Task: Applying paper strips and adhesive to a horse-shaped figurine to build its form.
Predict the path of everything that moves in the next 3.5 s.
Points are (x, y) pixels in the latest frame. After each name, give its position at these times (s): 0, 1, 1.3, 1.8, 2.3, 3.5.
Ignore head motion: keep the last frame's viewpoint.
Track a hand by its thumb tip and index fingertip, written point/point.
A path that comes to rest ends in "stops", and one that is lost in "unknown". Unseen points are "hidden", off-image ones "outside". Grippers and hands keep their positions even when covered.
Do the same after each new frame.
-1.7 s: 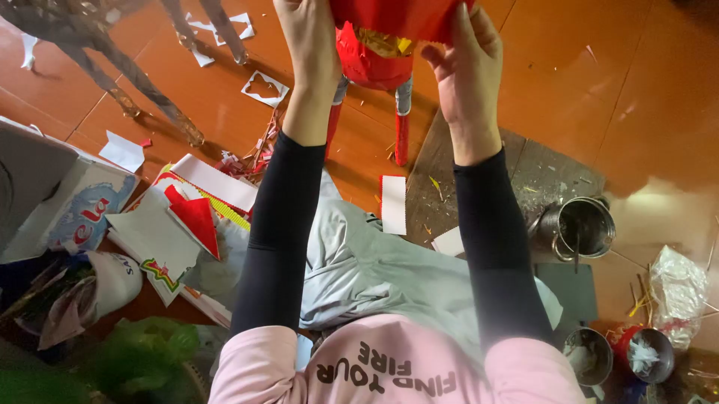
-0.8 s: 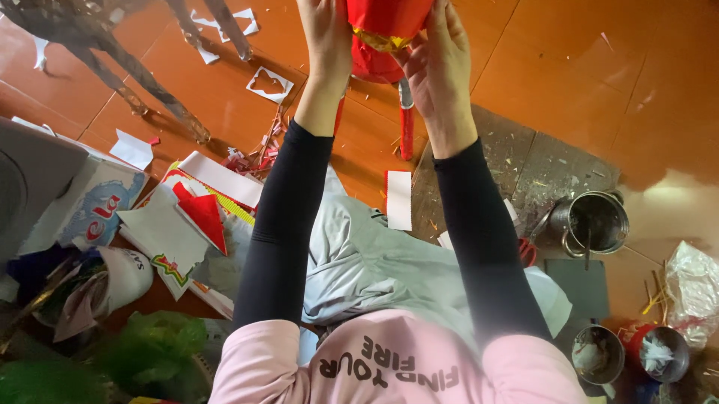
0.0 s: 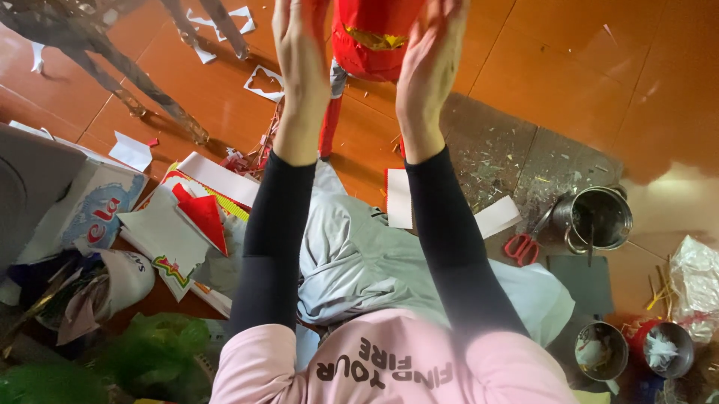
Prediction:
red and grey paper horse figurine: (371, 50) (366, 59) (370, 55) (357, 35) (353, 29) (343, 64)
left hand: outside (323, 14)/(345, 21) (363, 40)/(364, 18) (346, 27)/(348, 8) (331, 27)/(336, 8) (335, 86)/(354, 93)
right hand: (461, 18)/outside (405, 33)/(416, 22) (379, 51)/(424, 10) (362, 39)/outside (351, 53)/(411, 7) (485, 240)/(480, 227)

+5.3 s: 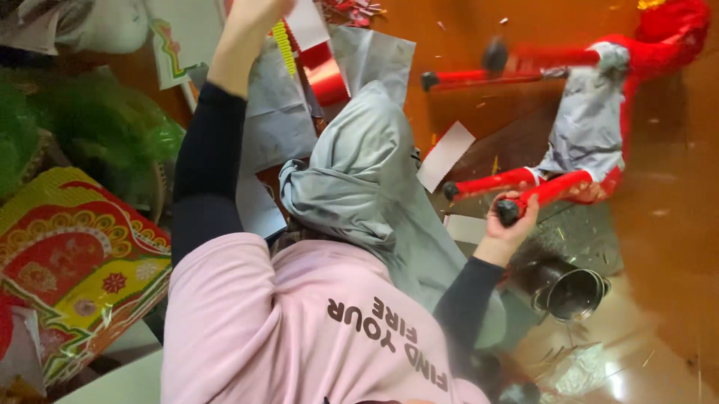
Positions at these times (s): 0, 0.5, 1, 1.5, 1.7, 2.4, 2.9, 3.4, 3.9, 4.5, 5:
red and grey paper horse figurine: (586, 121) (618, 103) stops
long white and red paper strip: (313, 45) (313, 45) (334, 13) (231, 28) (231, 81) (209, 60) stops
white serrated paper strip: hidden hidden hidden (333, 53) (333, 53) (350, 21) (309, 32) (202, 69) (223, 15) stops
grey paper sheet: (376, 62) (376, 62) (376, 62) (376, 62) (376, 62) (376, 62) (361, 27) (277, 82) (257, 39) stops
bunch of red and white paper scraps: (354, 11) (354, 11) (354, 11) (354, 11) (354, 11) (354, 11) (354, 11) (354, 11) (354, 11) outside outside
left hand: outside/(279, 10) (319, 20)/(308, 20) (324, 14)/(317, 16) (204, 41)/(205, 37) (204, 102)/(203, 92) (338, 46)/(322, 30) (300, 33)/(291, 4) (211, 89)/(206, 88) (284, 43)/(290, 23) outside outside
right hand: (538, 197)/(528, 181) (546, 275)/(531, 255) (515, 275)/(507, 262) (511, 270)/(506, 255) (508, 264)/(503, 250) (509, 265)/(505, 252) (509, 260)/(505, 247) (461, 206)/(463, 194) (428, 127)/(441, 119) (425, 135)/(438, 126) (423, 133)/(436, 125)

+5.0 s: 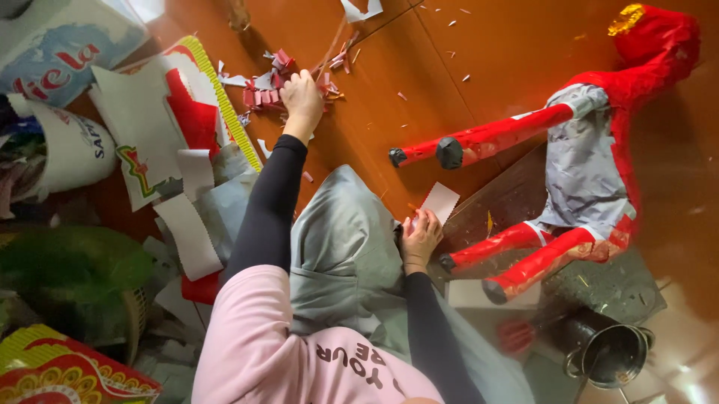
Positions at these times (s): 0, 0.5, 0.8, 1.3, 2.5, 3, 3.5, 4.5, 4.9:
bunch of red and white paper scraps: (281, 88) (287, 90) (287, 90) (287, 90) (300, 108) (307, 109) (309, 107) (312, 89) (309, 94)
white paper cutout frame: (361, 8) (361, 8) (361, 8) (361, 11) (343, 109) (343, 109) (343, 109) (294, 72) hidden
short white paper strip with red edge: (437, 205) (437, 205) (437, 205) (437, 205) (437, 205) (437, 205) (420, 196) (389, 172) (389, 172)
left hand: (317, 86)/(307, 79) (302, 101)/(300, 111) (304, 119)/(302, 121) (407, 21)/outside (293, 102)/(277, 89) (307, 105)/(288, 91) (291, 102)/(279, 78) (310, 117)/(309, 108) (312, 101)/(307, 91)
right hand: (408, 218)/(418, 209) (407, 218)/(418, 209) (407, 217)/(417, 208) (414, 220)/(424, 211) (419, 219)/(428, 210) (419, 218)/(428, 210) (411, 198)/(412, 198) (308, 127)/(308, 94) (319, 118)/(320, 108)

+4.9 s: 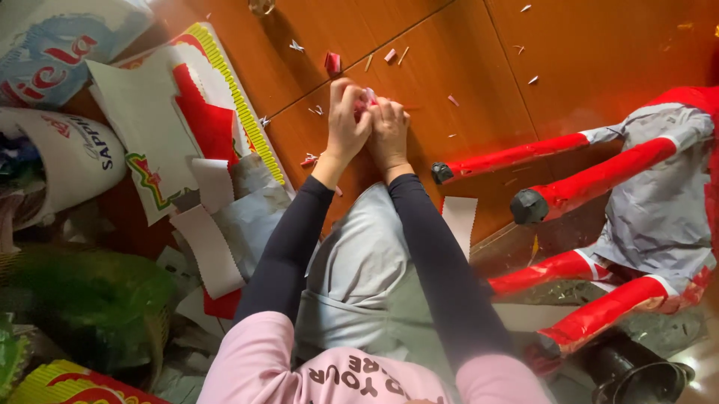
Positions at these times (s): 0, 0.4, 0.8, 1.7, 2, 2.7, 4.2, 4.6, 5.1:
bunch of red and white paper scraps: (364, 104) (396, 92) (385, 90) (407, 106) (453, 139) (486, 236) (454, 196) (467, 190) (463, 190)
left hand: (362, 102)/(357, 89) (394, 78)/(398, 59) (384, 97)/(385, 71) (388, 93)/(394, 80) (341, 129)/(319, 100) (428, 123)/(441, 106) (454, 176)/(463, 189) (462, 177)/(471, 179) (454, 170)/(468, 172)
right hand: (366, 118)/(368, 105) (381, 108)/(394, 83) (379, 106)/(386, 81) (404, 95)/(402, 97) (455, 124)/(452, 122) (489, 224)/(487, 219) (459, 199)/(467, 195) (463, 186)/(466, 185) (454, 199)/(467, 187)

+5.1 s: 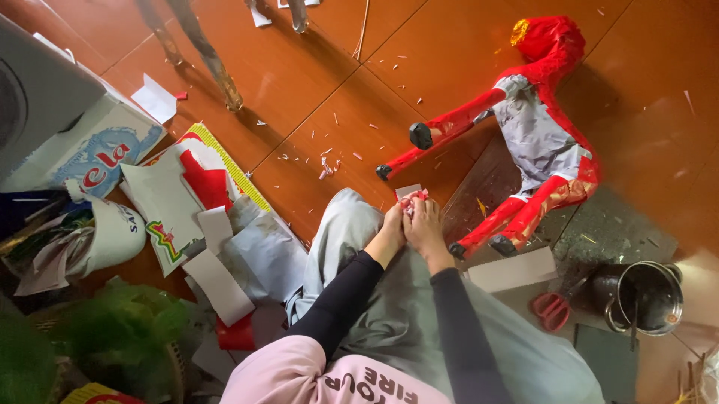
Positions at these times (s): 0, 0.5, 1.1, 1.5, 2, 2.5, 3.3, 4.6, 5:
red and grey paper horse figurine: (537, 137) (537, 137) (537, 137) (537, 137) (537, 137) (537, 137) (564, 112) (532, 190) (534, 190)
bunch of red and white paper scraps: (413, 203) (414, 200) (411, 206) (415, 203) (422, 199) (421, 211) (383, 212) (526, 231) (508, 233)
left hand: (408, 196)/(418, 193) (404, 191)/(419, 197) (408, 192)/(421, 199) (404, 189)/(428, 193) (414, 186)/(423, 191) (421, 183)/(415, 196) (387, 183)/(381, 199) (516, 234)/(534, 229) (505, 230)/(516, 229)
right hand: (405, 210)/(412, 198) (412, 199)/(414, 196) (406, 203)/(409, 199) (422, 199)/(420, 198) (420, 192)/(452, 175) (440, 227)/(451, 215) (501, 171)/(520, 154) (613, 309)/(607, 279) (613, 308)/(606, 278)

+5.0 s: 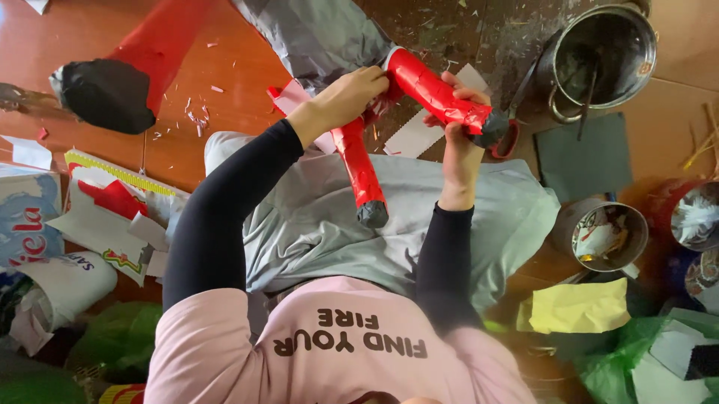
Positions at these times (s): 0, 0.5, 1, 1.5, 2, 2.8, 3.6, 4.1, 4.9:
red and grey paper horse figurine: (324, 43) (323, 52) (328, 51) (334, 45) (322, 40) (335, 51) (312, 57) (316, 59) (327, 57)
left hand: (371, 97)/(381, 88) (375, 99)/(381, 95) (371, 87)/(381, 59) (370, 68)/(382, 52) (368, 76)/(378, 52) (341, 77)/(334, 71) (348, 81)/(349, 73) (373, 100)/(374, 87) (379, 93)/(377, 85)

